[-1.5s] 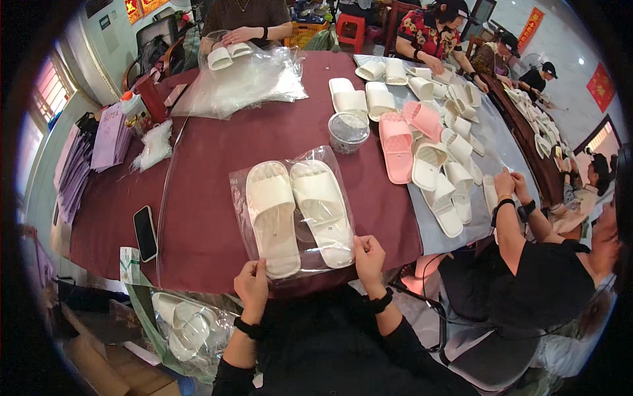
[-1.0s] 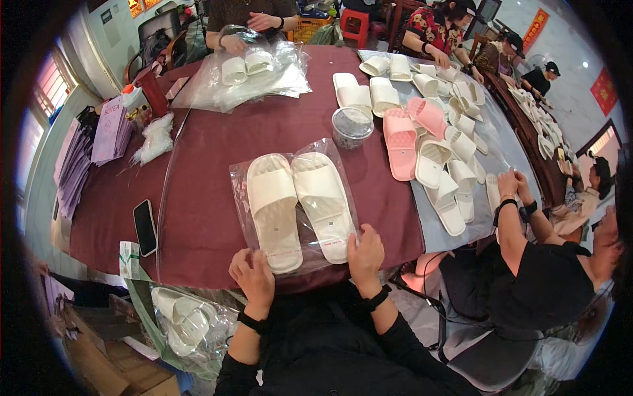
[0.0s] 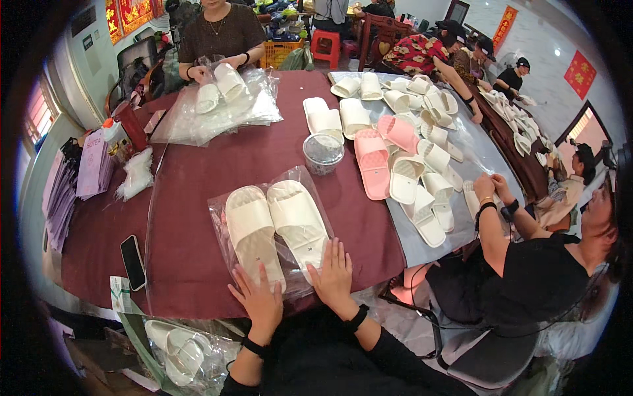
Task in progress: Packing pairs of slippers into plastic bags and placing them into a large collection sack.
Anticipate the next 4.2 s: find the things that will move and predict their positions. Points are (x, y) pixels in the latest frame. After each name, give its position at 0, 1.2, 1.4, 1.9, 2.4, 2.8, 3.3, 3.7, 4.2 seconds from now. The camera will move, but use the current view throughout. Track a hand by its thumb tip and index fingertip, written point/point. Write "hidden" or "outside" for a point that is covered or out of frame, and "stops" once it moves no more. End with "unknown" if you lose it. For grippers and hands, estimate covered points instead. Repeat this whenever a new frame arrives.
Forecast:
round clear plastic container: (322, 153) (322, 153) (322, 153) (322, 153) (322, 153) (307, 151) (317, 155) (344, 149) (345, 151)
left hand: (279, 286)/(263, 265) (243, 285)/(265, 271) (247, 281)/(268, 269) (258, 291)/(275, 274) stops
right hand: (310, 266)/(332, 242) (301, 267)/(315, 249) (301, 264)/(312, 250) (319, 259)/(336, 231) (311, 177)/(331, 145) (296, 172)/(309, 139) (311, 174)/(315, 143) (338, 163)/(349, 137) (295, 226)/(299, 199)

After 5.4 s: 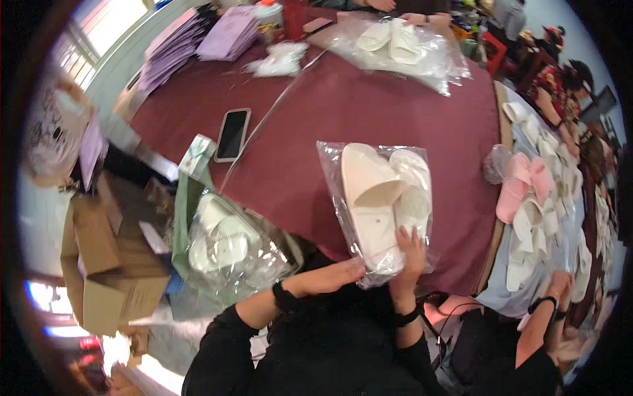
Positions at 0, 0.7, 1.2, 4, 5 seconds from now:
pair of white slippers in clear plastic bag: (383, 208) (216, 264) (228, 240) (252, 265) (252, 265)
large green woven sack: (228, 247) (228, 247) (228, 247) (227, 240) (242, 235)
left hand: (364, 269)/(377, 260) (213, 286)/(213, 278) (214, 260)/(222, 252) (240, 312)/(234, 307) (234, 300)/(236, 297)
right hand: (392, 250)/(399, 232) (254, 279)/(230, 270) (269, 266)/(258, 247) (319, 276)/(322, 277) (323, 267)/(333, 266)

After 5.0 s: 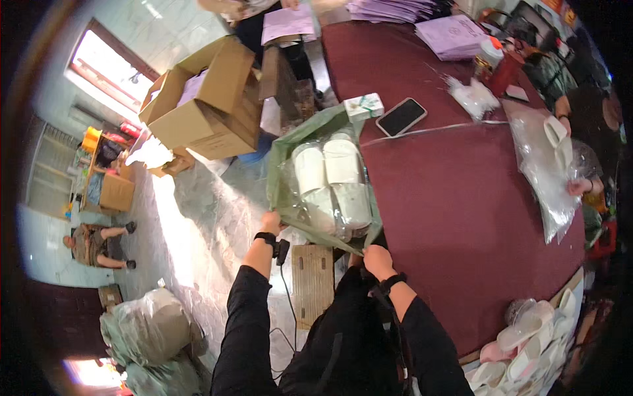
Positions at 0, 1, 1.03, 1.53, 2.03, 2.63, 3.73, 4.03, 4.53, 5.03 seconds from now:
large green woven sack: (324, 180) (301, 201) (305, 201) (302, 201) (306, 199) (306, 200) (287, 215) (292, 213) (288, 262) (312, 306)
white and green tissue pack: (363, 107) (363, 107) (363, 107) (363, 107) (367, 111) (380, 100) stops
left hand: (263, 210)/(266, 209) (252, 235)/(247, 234) (257, 237)/(251, 234) (243, 223)/(247, 229) (239, 219)/(254, 225) (239, 227)/(243, 235) (230, 184)/(233, 185) (248, 159)/(245, 163) (271, 157)/(274, 159) (304, 229)/(307, 226)
right hand: (348, 251)/(354, 257) (341, 183)/(350, 175) (350, 158)/(360, 147) (382, 127)/(390, 107) (373, 110)/(373, 98) (350, 259)/(363, 271) (315, 294)/(311, 292) (312, 309)/(310, 305) (276, 378)/(280, 373) (272, 364)/(267, 357)

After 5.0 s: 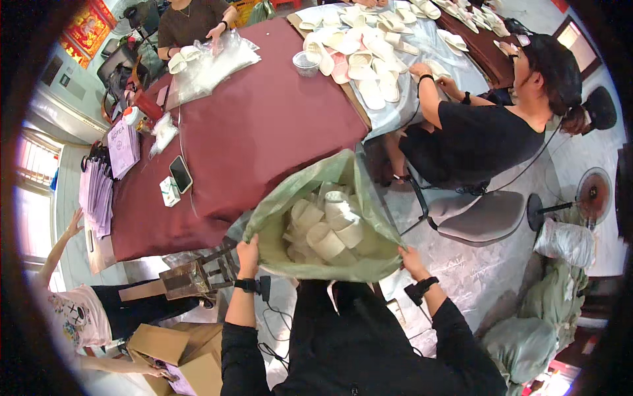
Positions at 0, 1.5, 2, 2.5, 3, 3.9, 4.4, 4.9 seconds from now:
large green woven sack: (324, 223) (237, 251) (241, 248) (254, 247) (245, 258) (249, 250) (249, 255) (241, 255)
left hand: (257, 236)/(258, 236) (203, 299)/(209, 299) (216, 302)/(203, 305) (300, 271)/(287, 267) (271, 298)/(273, 297) (268, 277)/(266, 270) (274, 281)/(269, 279) (254, 285)/(252, 282)
right hand: (398, 247)/(395, 253) (254, 197)/(260, 203) (268, 191)/(275, 196) (268, 200)/(278, 201) (248, 216)/(254, 215) (235, 223)/(225, 217) (208, 200)/(212, 198) (295, 164)/(298, 165)

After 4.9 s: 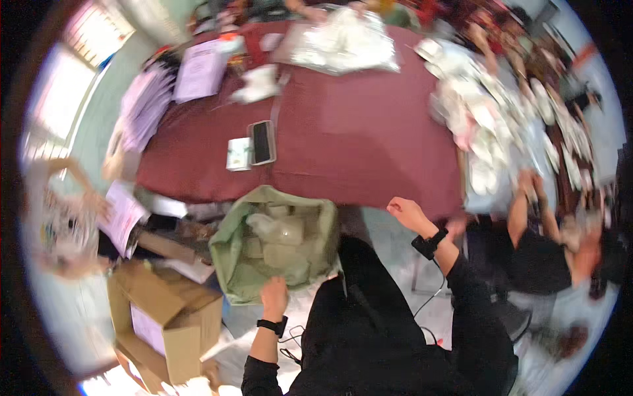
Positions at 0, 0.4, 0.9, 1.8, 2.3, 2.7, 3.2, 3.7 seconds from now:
large green woven sack: (275, 246) (275, 244) (262, 247) (246, 251) (220, 243) (218, 242) (238, 217) (271, 236)
left hand: (283, 291)/(283, 286) (269, 290)/(267, 286) (246, 293)/(248, 286) (236, 281)/(230, 285) (237, 267)/(230, 271) (230, 252)/(222, 256) (313, 186)/(309, 183) (355, 248)/(364, 235)
right hand: (392, 208)/(392, 208) (381, 333)/(382, 323) (398, 287)/(400, 280) (532, 171)/(534, 170) (523, 165)/(527, 158) (504, 207)/(507, 203) (478, 201)/(481, 194) (418, 229)/(418, 216)

